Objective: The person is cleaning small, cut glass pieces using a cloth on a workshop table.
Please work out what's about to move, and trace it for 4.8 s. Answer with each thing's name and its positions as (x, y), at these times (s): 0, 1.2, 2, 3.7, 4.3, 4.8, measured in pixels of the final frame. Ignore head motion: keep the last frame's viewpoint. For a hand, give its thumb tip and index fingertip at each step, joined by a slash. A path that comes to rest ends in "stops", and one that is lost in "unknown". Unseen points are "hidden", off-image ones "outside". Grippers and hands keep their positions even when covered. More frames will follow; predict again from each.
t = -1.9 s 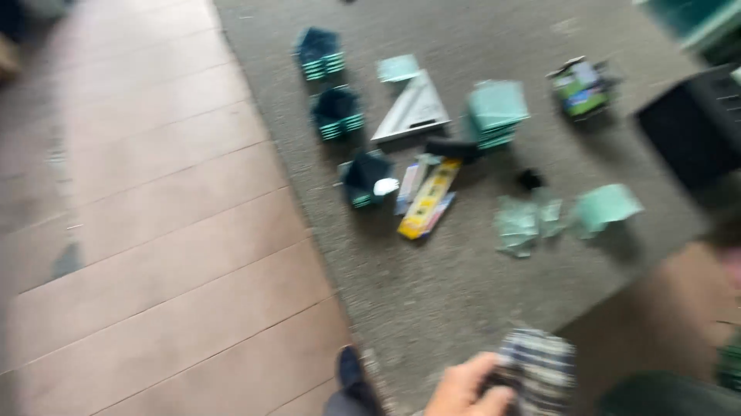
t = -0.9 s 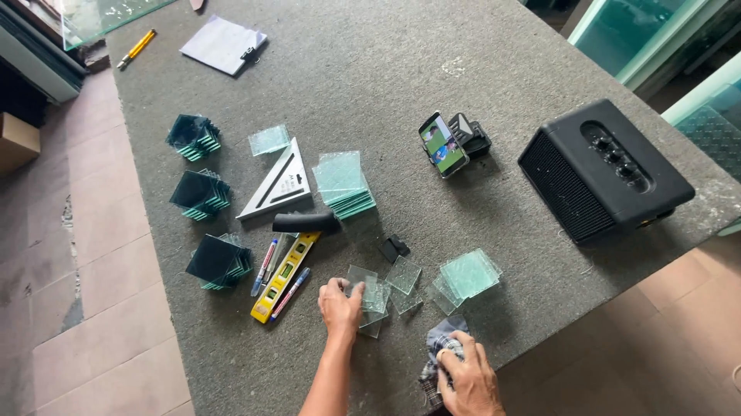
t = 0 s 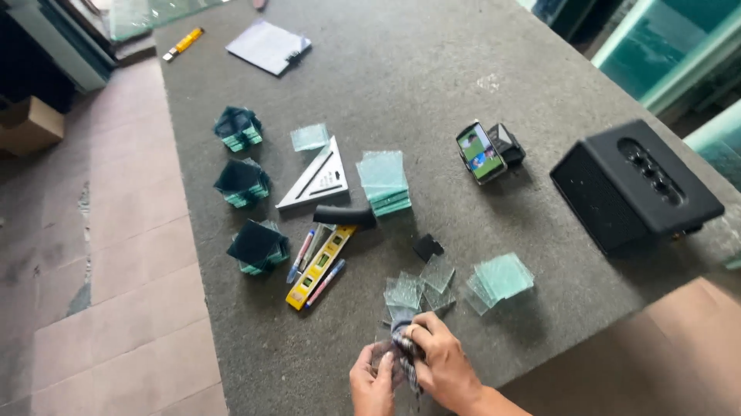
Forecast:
plaid cloth: (404, 341) (415, 314) (418, 319) hidden hidden hidden
smartphone on black stand: (487, 151) (487, 151) (487, 151) (480, 148) (482, 125) (486, 116)
small clear glass square: (386, 357) (402, 338) hidden hidden hidden hidden
left hand: (390, 354)/(392, 346) (373, 319)/(414, 297) (381, 319)/(408, 308) unknown
right hand: (415, 357)/(404, 343) (434, 332)/(421, 328) (425, 330)/(421, 323) (496, 133)/(507, 139) (492, 102)/(475, 102) (492, 84)/(482, 61)

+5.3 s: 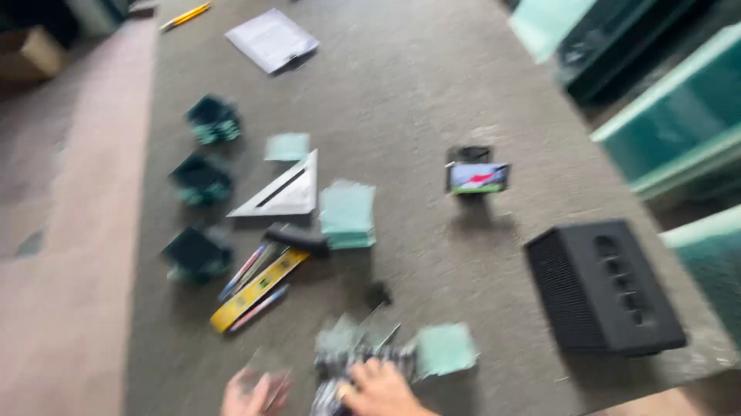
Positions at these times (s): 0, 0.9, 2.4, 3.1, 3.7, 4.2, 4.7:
plaid cloth: (347, 376) outside (328, 405) (300, 399) outside outside outside
small clear glass square: (266, 381) hidden (298, 300) stops
small clear glass square: (379, 329) (379, 329) (307, 399) outside outside outside outside
left hand: (266, 377)/(258, 373) (286, 394)/(314, 388) (329, 400)/(313, 394) outside/(225, 414) (249, 408)/(239, 404) outside/(236, 409) (213, 407)/(265, 390)
right hand: (352, 401)/(345, 383) outside outside/(318, 401) outside/(295, 379) outside/(254, 414) outside outside

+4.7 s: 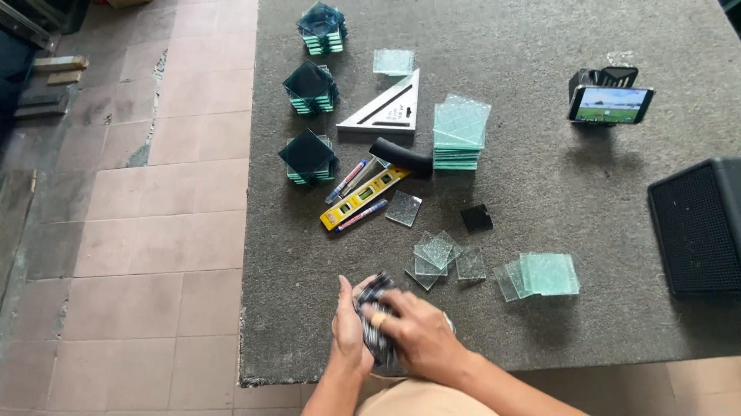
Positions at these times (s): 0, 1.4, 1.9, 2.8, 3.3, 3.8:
plaid cloth: (376, 314) hidden hidden (426, 280) (406, 287) (393, 290)
small clear glass square: (362, 295) hidden hidden (348, 285) stops
left hand: (340, 277)/(379, 275) (456, 256)/(438, 234) (525, 261)/(528, 247) (379, 261)/(421, 250) (384, 273)/(420, 266) (380, 278)/(403, 269)

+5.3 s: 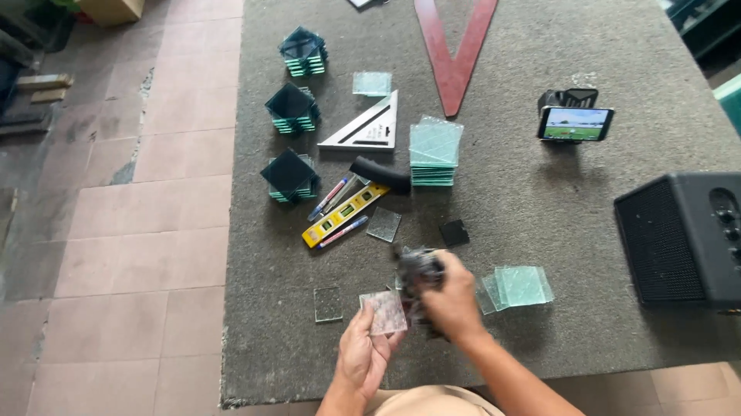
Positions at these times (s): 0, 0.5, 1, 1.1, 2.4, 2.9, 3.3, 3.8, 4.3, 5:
plaid cloth: (419, 277) (405, 302) (403, 285) (394, 301) hidden hidden hidden (393, 308) (385, 284) (381, 312)
small clear glass square: (383, 312) hidden hidden hidden (330, 293) stops
right hand: (417, 276)/(421, 267) (380, 299)/(402, 293) (387, 291)/(399, 286) (388, 296)/(396, 288) unknown

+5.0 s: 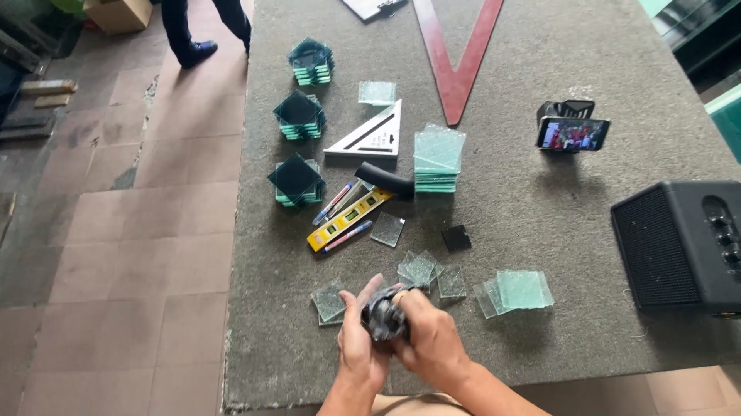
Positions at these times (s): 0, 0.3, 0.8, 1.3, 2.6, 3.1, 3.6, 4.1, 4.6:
plaid cloth: (384, 314) (439, 301) (382, 327) (370, 328) (568, 393) (563, 327) (463, 292) (424, 296) (459, 297)
small clear glass square: (368, 314) (385, 310) (374, 359) (362, 358) (325, 304) stops
small clear glass square: hidden hidden hidden hidden (503, 288) (491, 295) (438, 321) (402, 326) (389, 295)
left hand: (343, 292)/(380, 277) (350, 287)/(377, 293) (347, 301)/(385, 291) (334, 322)/(367, 317) (521, 310)/(503, 275) (498, 312)/(481, 285) (449, 333)/(458, 325) (411, 341)/(412, 351) (393, 304)/(387, 298)
right hand: (398, 335)/(395, 312) (440, 286)/(445, 285) (387, 347)/(382, 329) (383, 349)/(379, 326) (567, 387)/(578, 379) (564, 321)/(560, 314) (447, 285)/(444, 289) (416, 307)/(419, 286) (465, 277)/(460, 272)

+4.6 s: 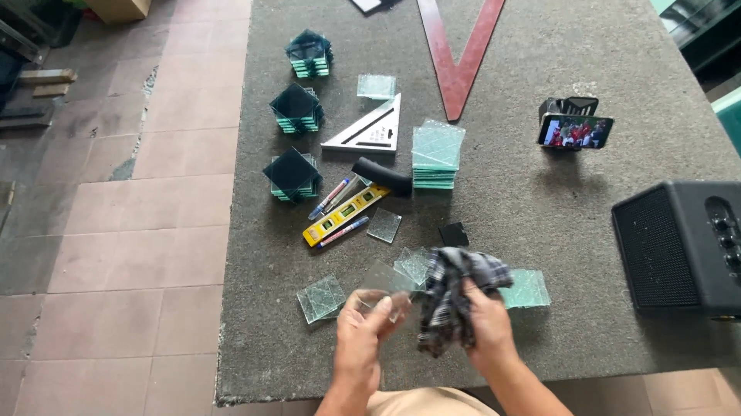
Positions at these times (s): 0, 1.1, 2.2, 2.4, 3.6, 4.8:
plaid cloth: (455, 295) (396, 295) (347, 338) (364, 306) (545, 343) (556, 343)
small clear glass square: (384, 291) (367, 309) hidden hidden (325, 288) (327, 295)
left hand: (388, 301)/(383, 294) (368, 330)/(363, 323) (329, 299)/(362, 292) (376, 311)/(389, 292) (338, 303)/(309, 275) (535, 300)/(518, 260)
right hand: (461, 274)/(457, 269) (403, 308)/(397, 284) (375, 341)/(368, 301) (377, 305)/(386, 290) (550, 338)/(561, 336) (541, 360)/(558, 328)

